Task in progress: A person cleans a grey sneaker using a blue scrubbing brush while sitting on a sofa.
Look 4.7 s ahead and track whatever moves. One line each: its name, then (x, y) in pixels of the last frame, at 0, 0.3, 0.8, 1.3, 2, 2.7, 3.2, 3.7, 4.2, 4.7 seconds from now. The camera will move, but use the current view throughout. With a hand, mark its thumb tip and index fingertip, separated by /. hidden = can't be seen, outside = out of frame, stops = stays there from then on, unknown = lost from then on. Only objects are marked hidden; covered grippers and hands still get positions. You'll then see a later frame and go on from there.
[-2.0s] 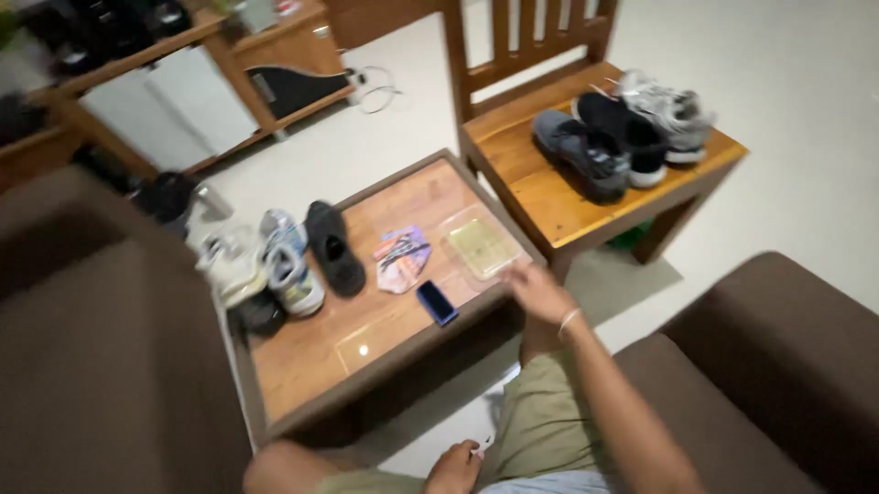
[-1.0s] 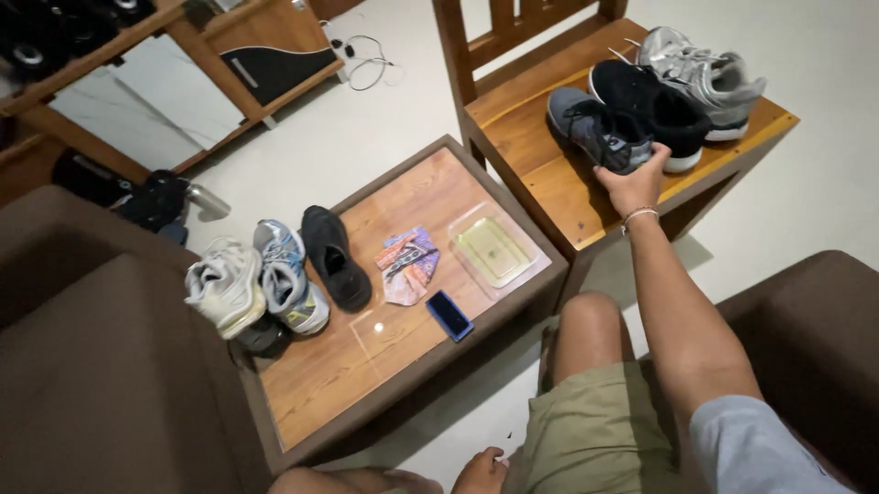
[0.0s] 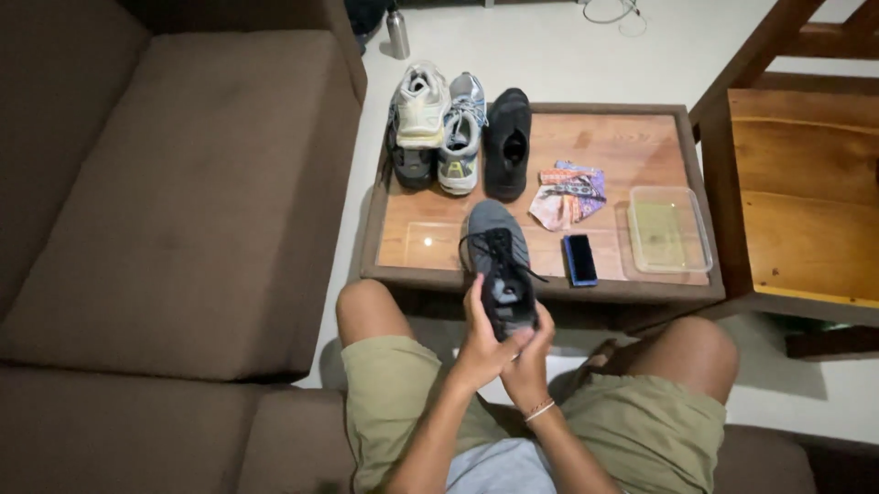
grey sneaker with black laces: (497, 268) (497, 266) (477, 268) (484, 262) (513, 256) (518, 244) (516, 252) (513, 261) stops
blue scrubbing brush: (580, 259) (580, 259) (583, 259) (714, 203) (664, 201) (580, 244) (579, 254) stops
left hand: (532, 335)/(478, 276) (522, 322)/(456, 292) (451, 306)/(417, 293) (448, 294)/(427, 285) (495, 289)/(470, 300) (543, 294)/(549, 287) (514, 324)/(506, 314) (540, 310)/(499, 257) (509, 280)/(513, 248) (518, 257)/(518, 254)
right hand: (510, 331)/(538, 307) (533, 327)/(537, 306) (574, 278)/(600, 268) (692, 198)/(726, 186) (670, 189)/(684, 173) (573, 243)/(591, 232) (500, 281)/(519, 269) (668, 282)/(650, 256) (524, 297)/(528, 265) (527, 263)/(532, 244)

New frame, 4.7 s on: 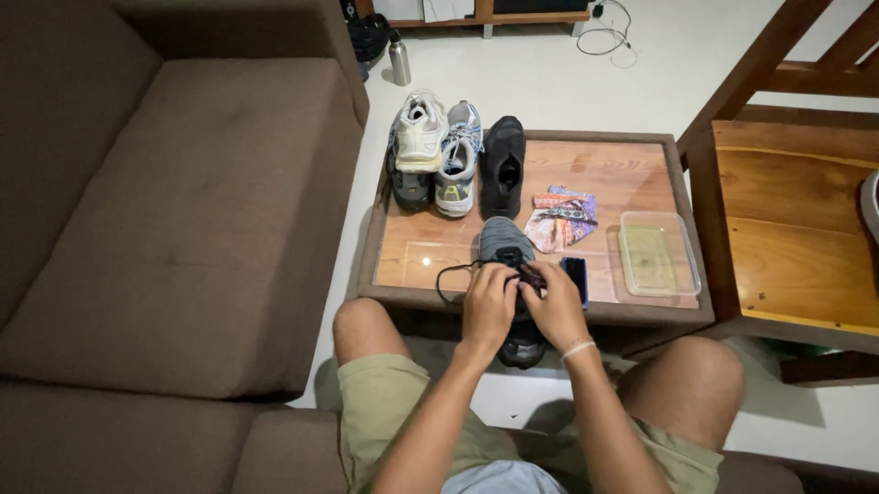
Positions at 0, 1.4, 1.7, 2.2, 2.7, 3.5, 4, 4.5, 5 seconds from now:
grey sneaker with black laces: (512, 288) (504, 274) (516, 298) (505, 276) (505, 274) (501, 277) (500, 276) (495, 274) (496, 281)
left hand: (513, 279)/(514, 276) (413, 212)/(415, 214) (476, 223)/(474, 204) (436, 247)/(403, 247) (502, 263)/(500, 263) (482, 281)/(483, 279) (552, 343)/(494, 304) (517, 329)/(498, 297) (527, 341)/(493, 314)
right hand: (523, 285)/(527, 265) (621, 243)/(612, 224) (468, 229)/(460, 203) (557, 219)/(554, 200) (518, 268)/(514, 258) (517, 287)/(527, 257) (523, 286)/(521, 274) (506, 274)/(503, 271) (576, 275)/(589, 268)

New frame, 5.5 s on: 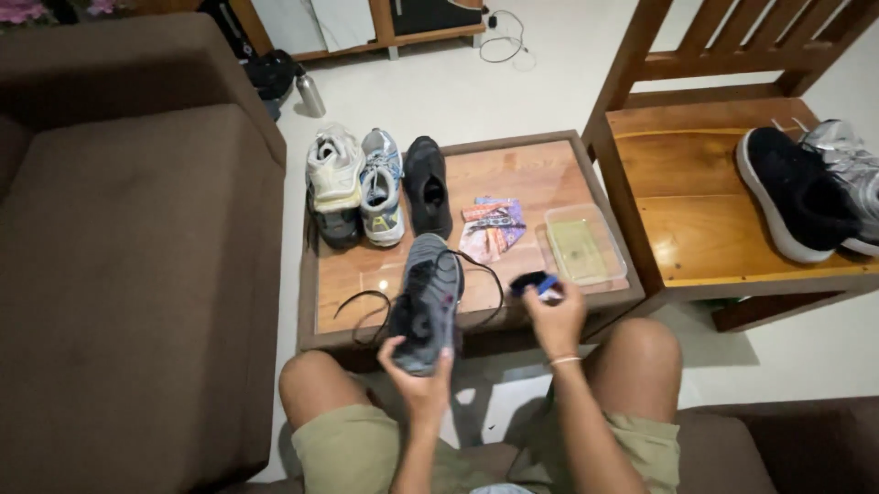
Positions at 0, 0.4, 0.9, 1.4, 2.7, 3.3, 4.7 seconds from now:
grey sneaker with black laces: (427, 302) (414, 327) (442, 315) (443, 309) (437, 298) stops
blue scrubbing brush: (536, 287) (584, 252) (519, 281) (516, 263) (514, 294) stops
left hand: (442, 352)/(403, 340) (375, 359)/(395, 339) (383, 348)/(433, 338) (423, 360)/(397, 333) (482, 346)/(444, 338) (481, 347)/(412, 332) (473, 358)/(441, 310)
right hand: (530, 288)/(547, 279) (601, 234)/(587, 224) (502, 284)/(511, 277) (498, 267)/(509, 259) (499, 274)/(520, 261) (473, 345)/(465, 341) (455, 324)/(453, 321)

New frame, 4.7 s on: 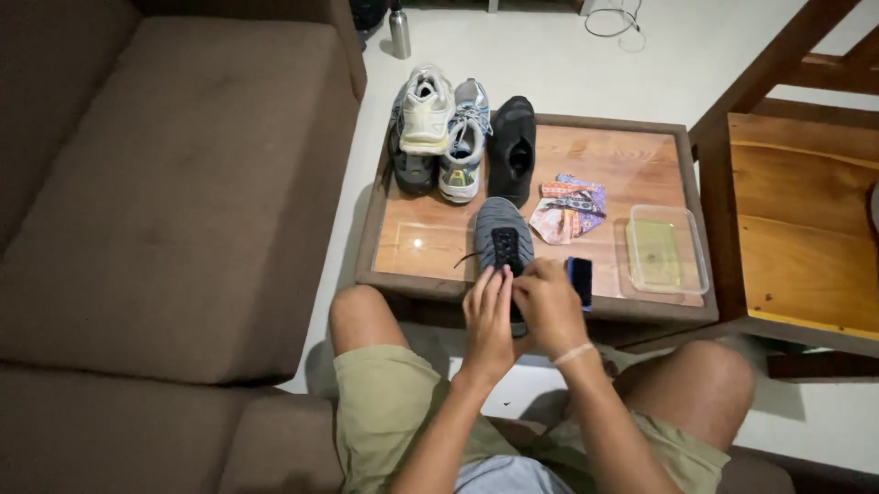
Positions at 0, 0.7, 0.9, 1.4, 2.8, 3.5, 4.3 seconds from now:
left hand: (526, 329)/(509, 273) (531, 336)/(512, 283) (529, 332)/(508, 287) (498, 268)/(504, 243) (501, 284)/(519, 257) (505, 307)/(499, 292) (510, 307)/(513, 297)
right hand: (514, 291)/(513, 288) (524, 289)/(518, 275) (515, 288)/(506, 282) (537, 306)/(533, 295) (517, 325)/(515, 321) (513, 331)/(511, 322) (522, 301)/(535, 282)

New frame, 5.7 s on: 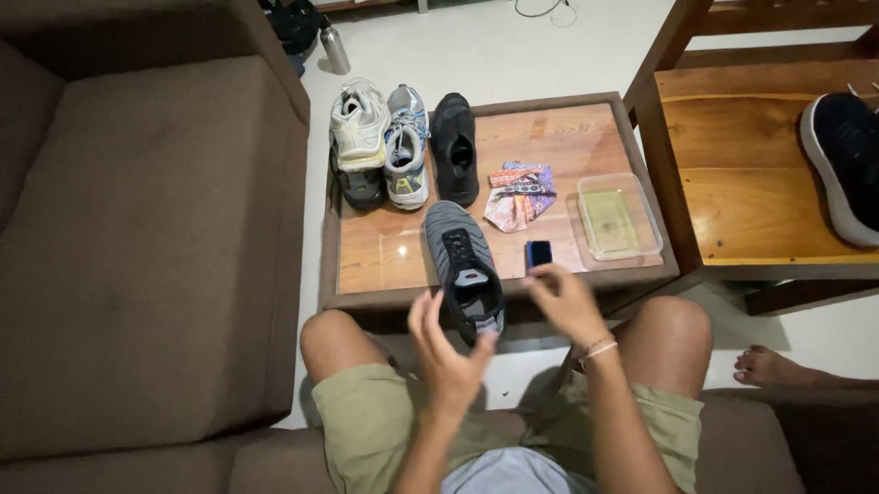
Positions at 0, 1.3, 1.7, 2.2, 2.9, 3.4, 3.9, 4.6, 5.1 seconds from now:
grey sneaker with black laces: (464, 270) (457, 274) (488, 279) (489, 284) (491, 316) (495, 312) (509, 344) (516, 376) (520, 369)
blue scrubbing brush: (538, 257) (616, 191) (619, 182) (559, 237) (519, 356) (508, 389) (538, 398) (587, 392) (566, 429)
left hand: (489, 330)/(436, 296) (463, 318)/(417, 301) (450, 320)/(435, 289) (457, 317)/(434, 281) (445, 361)/(426, 317) (445, 360)/(424, 316) (450, 397)/(428, 343) (464, 433)/(436, 359) (463, 427)/(434, 356)
right hand: (525, 281)/(528, 273) (609, 198)/(621, 173) (618, 181)/(627, 157) (542, 249)/(552, 220) (507, 365)/(507, 342) (491, 397)/(485, 376) (523, 409)/(526, 391) (569, 400)/(582, 377) (543, 438)/(549, 415)

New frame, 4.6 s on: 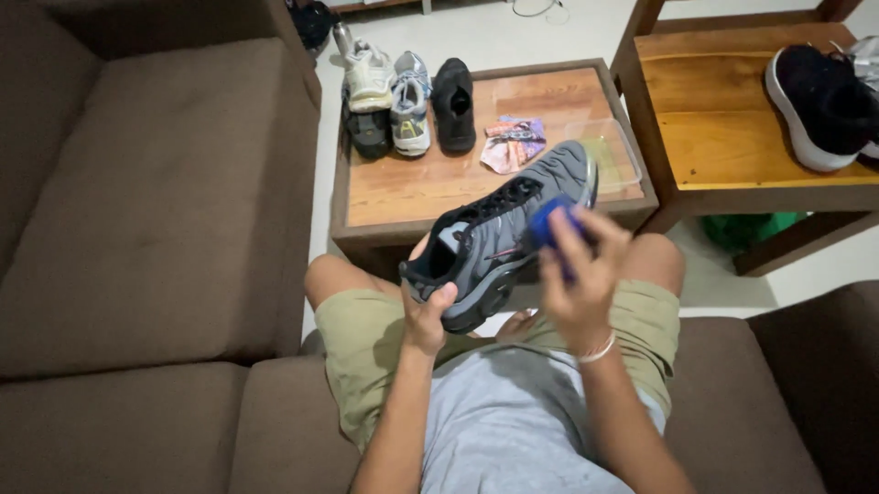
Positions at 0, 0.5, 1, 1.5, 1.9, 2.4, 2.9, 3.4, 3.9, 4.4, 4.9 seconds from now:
grey sneaker with black laces: (501, 235) (505, 235) (498, 221) (480, 204) (492, 188) (493, 186) (491, 210) (490, 158) (495, 109) (487, 83) (461, 111)
blue scrubbing brush: (559, 228) (540, 256) (527, 232) (542, 176) (532, 186) (542, 200) (541, 201) (571, 71) (567, 49) (537, 65) (513, 69)
left hand: (457, 280)/(433, 228) (456, 279)/(431, 230) (453, 264)/(429, 221) (445, 248)/(419, 206) (453, 231)/(431, 189) (444, 240)/(421, 204) (443, 255)/(419, 211) (449, 186)/(434, 154) (464, 131)/(451, 113) (445, 106)/(435, 88) (437, 141)/(415, 123)
right hand: (546, 246)/(554, 213) (524, 276)/(527, 247) (516, 254)/(515, 226) (530, 194)/(527, 164) (518, 209)/(510, 183) (529, 224)/(529, 193) (524, 221)/(525, 192) (555, 98)/(548, 67) (562, 72)/(556, 37) (539, 89)/(532, 55) (511, 92)/(501, 58)

